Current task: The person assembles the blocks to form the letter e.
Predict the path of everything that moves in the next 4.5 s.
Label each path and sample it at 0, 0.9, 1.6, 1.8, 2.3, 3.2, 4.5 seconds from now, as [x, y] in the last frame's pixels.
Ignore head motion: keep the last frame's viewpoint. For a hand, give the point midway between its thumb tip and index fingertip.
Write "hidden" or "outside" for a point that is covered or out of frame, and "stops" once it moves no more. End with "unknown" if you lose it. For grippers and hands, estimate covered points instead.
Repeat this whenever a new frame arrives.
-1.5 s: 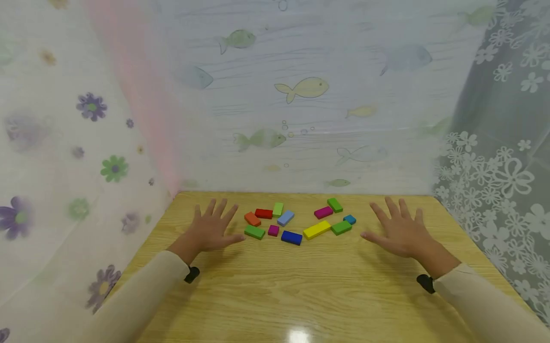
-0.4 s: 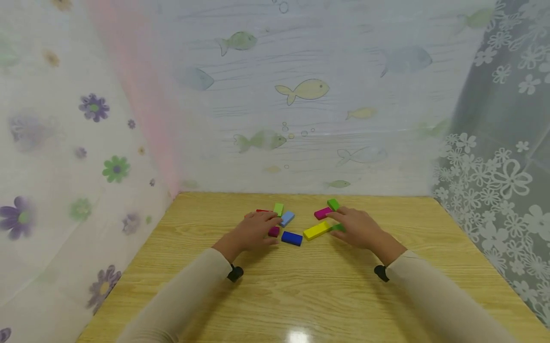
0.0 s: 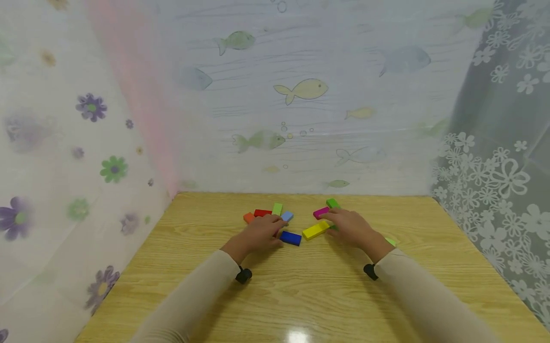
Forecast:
dark blue rectangular block: [291, 238] [292, 239] [290, 238] [290, 236] [291, 239] [289, 252] [291, 258]
long yellow block: [316, 230] [316, 231] [316, 230] [317, 230] [318, 237] [322, 253] [318, 258]
left hand: [283, 235] [284, 238] [283, 238] [283, 238] [283, 240] [280, 253] [282, 259]
right hand: [321, 227] [317, 230] [321, 229] [322, 229] [325, 236] [330, 252] [325, 258]

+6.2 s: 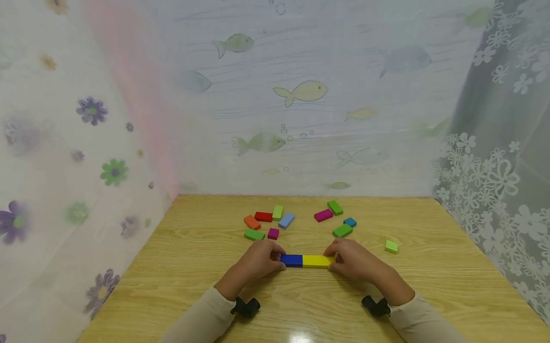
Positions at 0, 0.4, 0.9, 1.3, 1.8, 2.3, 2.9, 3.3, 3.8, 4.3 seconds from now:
dark blue rectangular block: [292, 260] [292, 261] [292, 261] [293, 261] [292, 261] [288, 252] [288, 253] [289, 254] [303, 278] [303, 279]
green rectangular block: [343, 231] [343, 231] [343, 231] [343, 231] [342, 230] [338, 225] [338, 224] [336, 225] [350, 246] [350, 256]
left hand: [284, 261] [283, 260] [282, 257] [281, 257] [281, 256] [277, 248] [277, 248] [278, 251] [290, 275] [290, 276]
right hand: [324, 262] [324, 259] [335, 237] [339, 226] [342, 227] [339, 224] [338, 225] [338, 226] [346, 247] [347, 256]

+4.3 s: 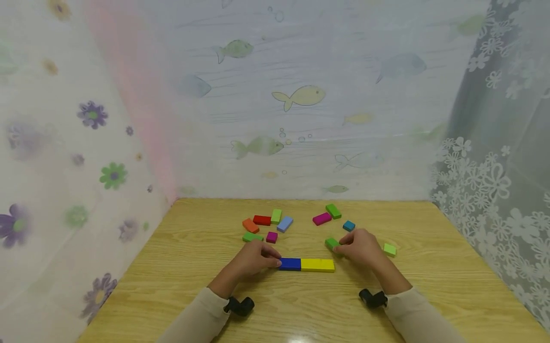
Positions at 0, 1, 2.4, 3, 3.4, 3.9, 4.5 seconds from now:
right hand: [334, 247] [332, 256] [331, 256] [331, 256] [331, 256] [334, 248] [332, 224]

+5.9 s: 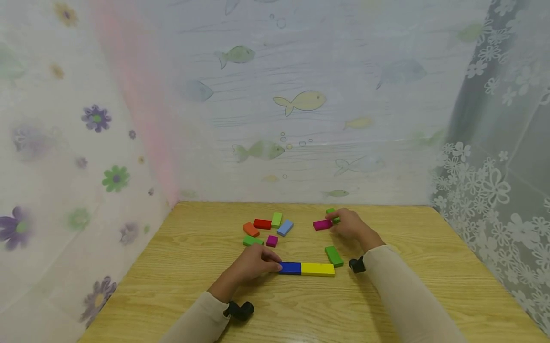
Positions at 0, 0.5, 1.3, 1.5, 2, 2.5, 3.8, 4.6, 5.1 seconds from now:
magenta rectangular block: [323, 225] [322, 227] [321, 230] [320, 230] [319, 231] [321, 233] [318, 239] stops
right hand: [326, 224] [324, 227] [323, 232] [322, 234] [321, 235] [322, 238] [320, 242] stops

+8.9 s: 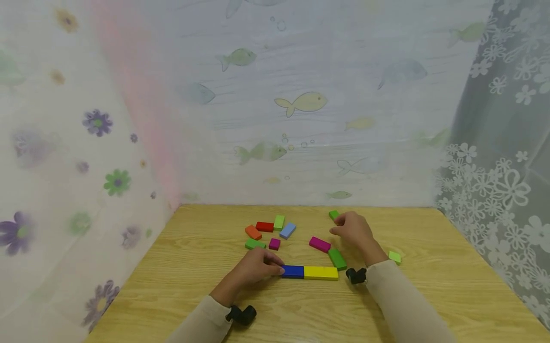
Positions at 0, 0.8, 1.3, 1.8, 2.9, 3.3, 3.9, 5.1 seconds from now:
green rectangular block: [335, 215] [336, 216] [337, 216] [336, 217] [331, 214] [323, 217] [319, 216] [306, 231]
right hand: [330, 226] [338, 219] [338, 224] [337, 225] [334, 218] [327, 220] [324, 220] [311, 230]

